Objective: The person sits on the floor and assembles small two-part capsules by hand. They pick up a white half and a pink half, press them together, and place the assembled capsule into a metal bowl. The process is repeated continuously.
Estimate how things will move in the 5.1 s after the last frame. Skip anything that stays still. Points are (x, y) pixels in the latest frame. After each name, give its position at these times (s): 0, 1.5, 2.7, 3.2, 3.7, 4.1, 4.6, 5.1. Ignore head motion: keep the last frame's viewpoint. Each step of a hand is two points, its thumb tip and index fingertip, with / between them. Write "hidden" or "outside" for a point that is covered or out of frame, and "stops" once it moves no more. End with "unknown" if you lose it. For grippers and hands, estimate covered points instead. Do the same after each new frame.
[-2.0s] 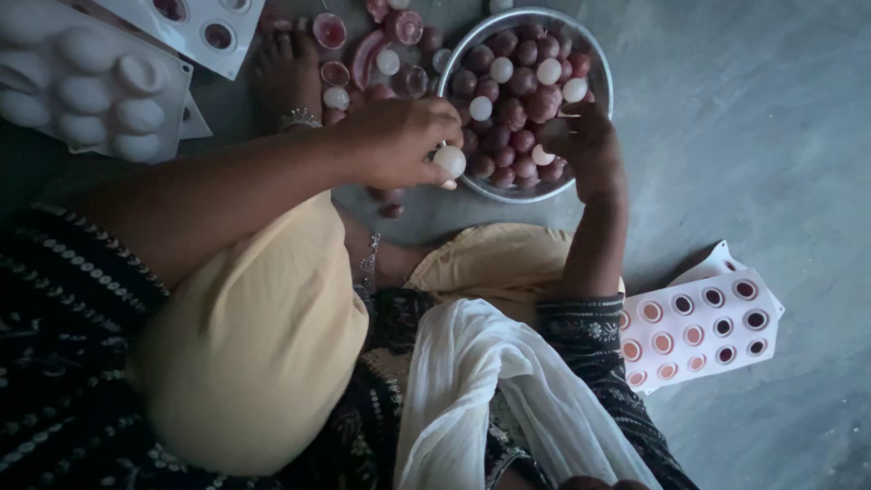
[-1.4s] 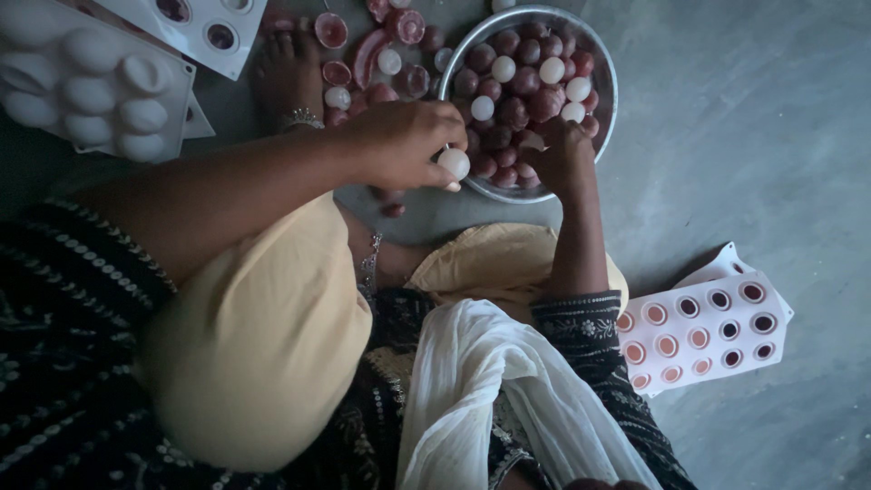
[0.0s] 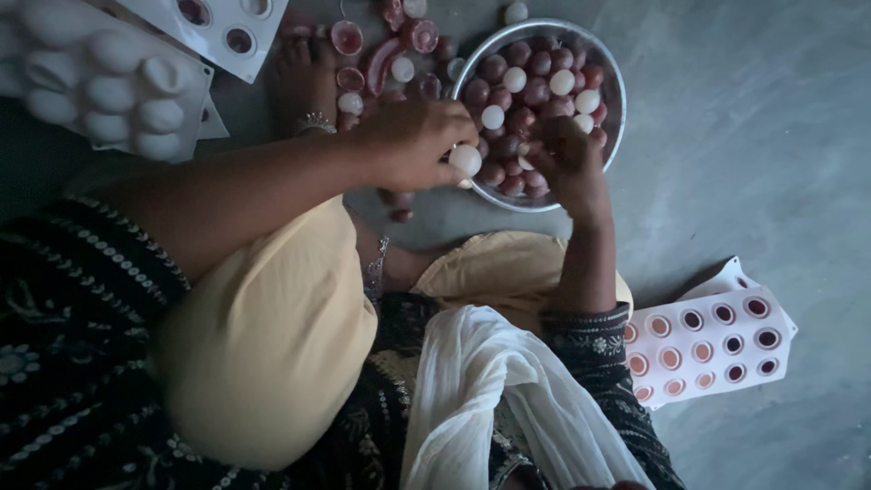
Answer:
white capsule ball: (465, 161) (545, 115) (511, 134) stops
left hand: (462, 188)/(472, 150) (462, 170)/(465, 129) (458, 165)/(453, 136) (452, 175)/(476, 137) (459, 157)/(471, 122) (458, 162)/(467, 131) (452, 159)/(455, 128) (415, 115)/(421, 95)
right hand: (522, 149)/(532, 125) (531, 129)/(548, 98) (567, 126)/(574, 120) (465, 160)/(452, 129) (591, 118)/(574, 103) (545, 110)/(562, 83) (517, 112)/(524, 91) (466, 135)/(472, 125)

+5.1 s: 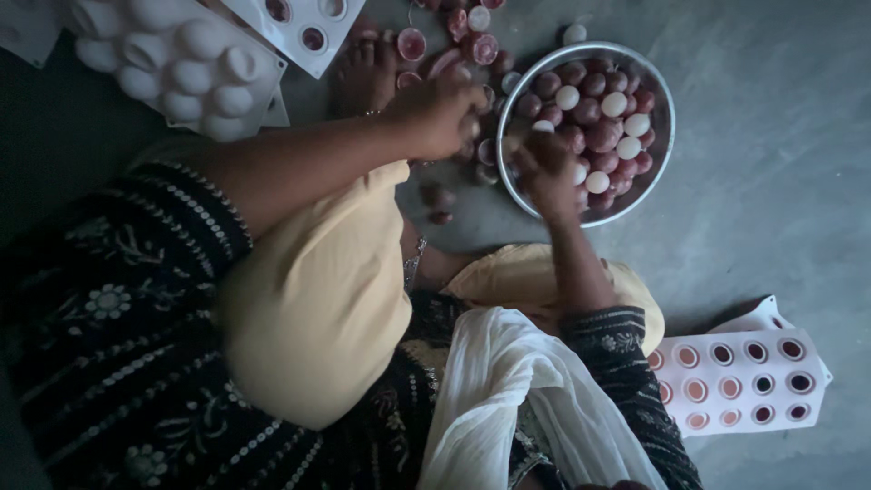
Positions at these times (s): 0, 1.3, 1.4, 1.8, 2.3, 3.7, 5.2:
white capsule ball: hidden hidden (460, 133) (576, 141) (698, 150) (665, 177) (665, 177)
left hand: (470, 124)/(477, 107) (453, 132)/(457, 121) (466, 153)/(483, 120) (480, 188)/(542, 125) (474, 171)/(502, 129) (472, 51)/(465, 26) (505, 118)/(528, 88)
right hand: (514, 149)/(521, 141) (490, 186)/(491, 168) (478, 184)/(479, 149) (486, 178)/(483, 147) (692, 159)/(712, 138) (576, 165)/(586, 155) (602, 178)/(618, 153)

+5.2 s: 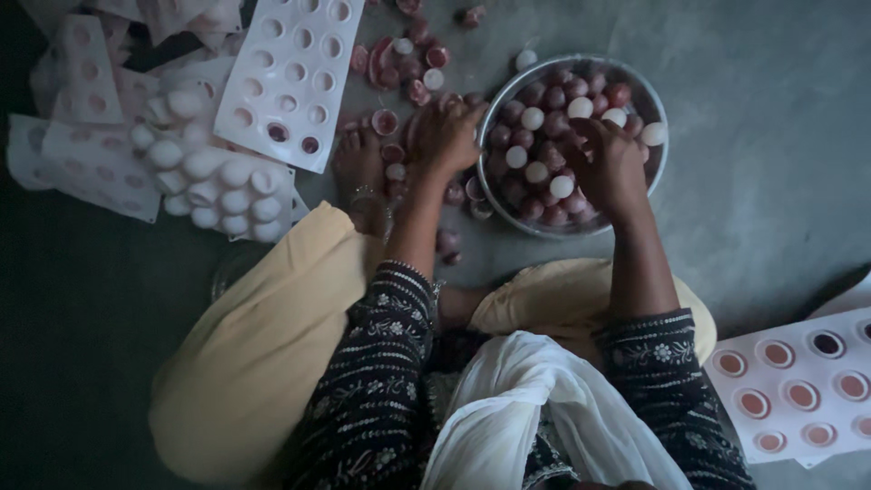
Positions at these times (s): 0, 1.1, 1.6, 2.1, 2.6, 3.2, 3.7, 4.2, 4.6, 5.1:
white capsule ball: hidden hidden hidden hidden (523, 116) (679, 131) (654, 158) (642, 149) stops
white capsule ball: hidden hidden hidden (455, 123) (519, 122) (527, 147) (522, 145) (526, 153) (516, 146) (538, 157)
left hand: (479, 134)/(488, 101) (469, 152)/(484, 110) (472, 164)/(477, 102) (466, 136)/(456, 102) (516, 124)/(531, 105) (516, 108)/(543, 119) (527, 107)/(543, 121) (529, 112)/(555, 128) (547, 122)/(568, 141) (543, 112)/(560, 132)
right hand: (567, 149)/(573, 121) (575, 146)/(580, 115) (579, 147)/(585, 117) (578, 147)/(585, 114) (538, 148)/(553, 101) (667, 142)/(689, 120) (643, 167)/(666, 152) (661, 145)/(678, 133) (570, 163)/(569, 129) (639, 173)/(656, 152)

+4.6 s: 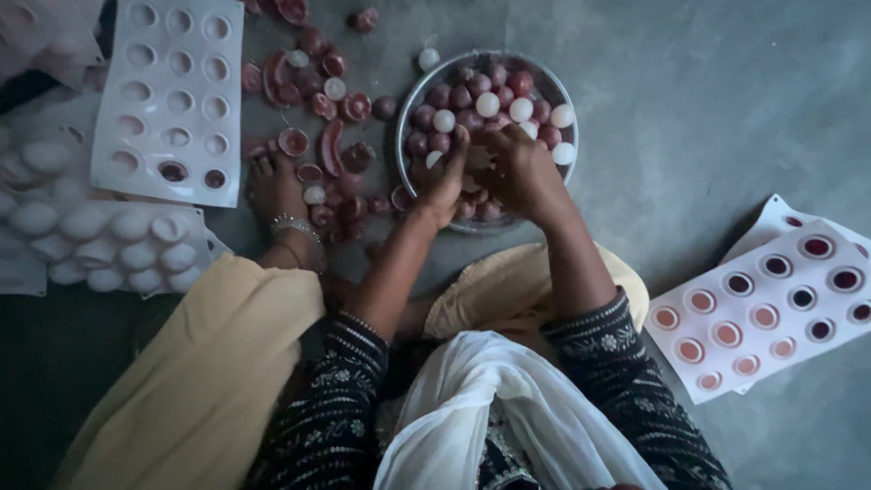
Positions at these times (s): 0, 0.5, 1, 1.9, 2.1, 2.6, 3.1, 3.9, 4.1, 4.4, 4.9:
white capsule ball: (435, 161) (459, 169) (465, 149) hidden hidden (503, 204) stops
left hand: (460, 135)/(485, 148) (454, 127)/(475, 143) (461, 125)/(464, 121) (473, 145)/(482, 160) (454, 131)/(463, 135) (362, 109)/(374, 112) (289, 120)/(292, 116) (344, 93)/(327, 73) (353, 92)/(345, 86) (350, 76)/(337, 64) (403, 78)/(411, 68)
right hand: (486, 175)/(479, 142) (554, 171)/(566, 150) (550, 173)/(559, 160) (511, 190)/(528, 182) (508, 184)/(528, 189) (503, 179)/(527, 175) (456, 154)/(475, 144) (456, 140)/(469, 132) (455, 143)/(465, 124) (458, 144)/(468, 132) (460, 145)/(472, 124)

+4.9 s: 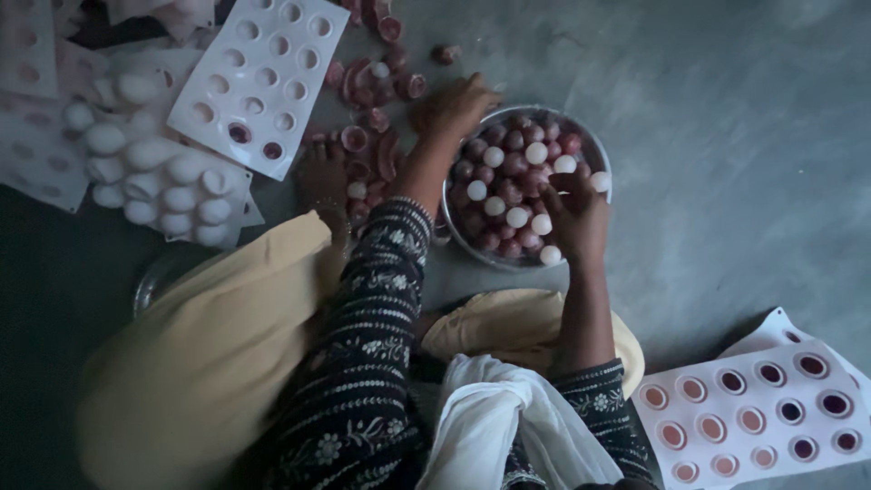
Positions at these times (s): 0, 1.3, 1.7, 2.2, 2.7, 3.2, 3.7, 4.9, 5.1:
left hand: (487, 108)/(497, 101) (445, 192)/(436, 199) (453, 185)/(444, 197) (453, 183)/(448, 197) (472, 179)/(472, 201) (465, 171)/(462, 172) (497, 194)/(495, 183) (485, 173)/(487, 171) (451, 139)/(453, 143)
right hand: (544, 188)/(559, 172) (583, 202)/(590, 187) (577, 206)/(589, 189) (589, 203)/(600, 184) (569, 225)/(595, 207) (561, 237)/(592, 223) (560, 220)/(565, 209) (557, 234)/(572, 222) (548, 233)/(565, 220)

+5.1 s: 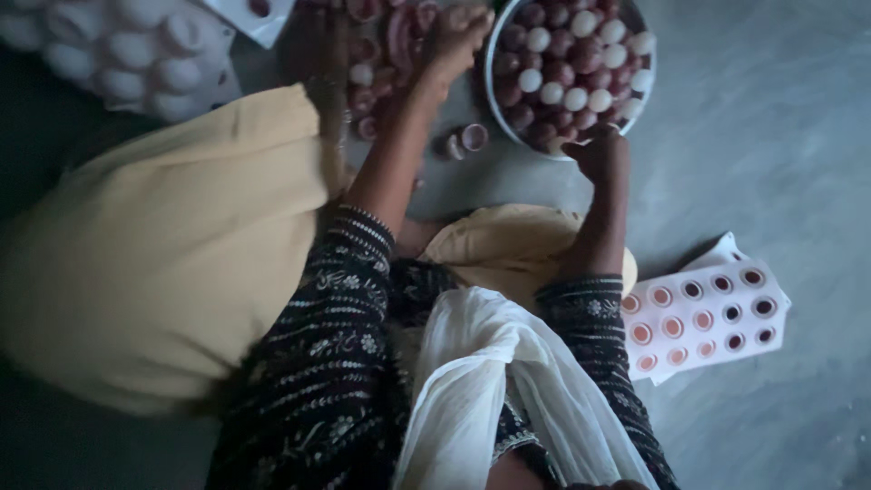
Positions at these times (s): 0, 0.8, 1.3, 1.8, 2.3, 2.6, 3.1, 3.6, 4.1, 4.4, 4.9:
white capsule ball: (361, 73) (361, 73) (424, 93) (485, 112) (542, 130) (542, 135) (533, 137) (533, 137) (533, 137) hidden hidden
left hand: (490, 17)/(489, 23) (474, 104)/(468, 91) (375, 60)/(372, 63) (416, 29)/(406, 20) (541, 117)/(544, 119) (521, 90)/(518, 95) (521, 101)/(516, 105) (484, 78)/(477, 56) (490, 79)/(485, 80) (498, 111)/(492, 115) (537, 106)/(525, 118)
right hand: (565, 149)/(584, 138) (552, 134)/(566, 119) (561, 135)/(573, 115) (560, 132)/(568, 113) (538, 138)/(546, 116) (540, 144)/(551, 120) (562, 133)/(564, 116) (646, 110)/(649, 106) (653, 106)/(653, 102) (653, 108)/(652, 105) (622, 113)/(625, 107)

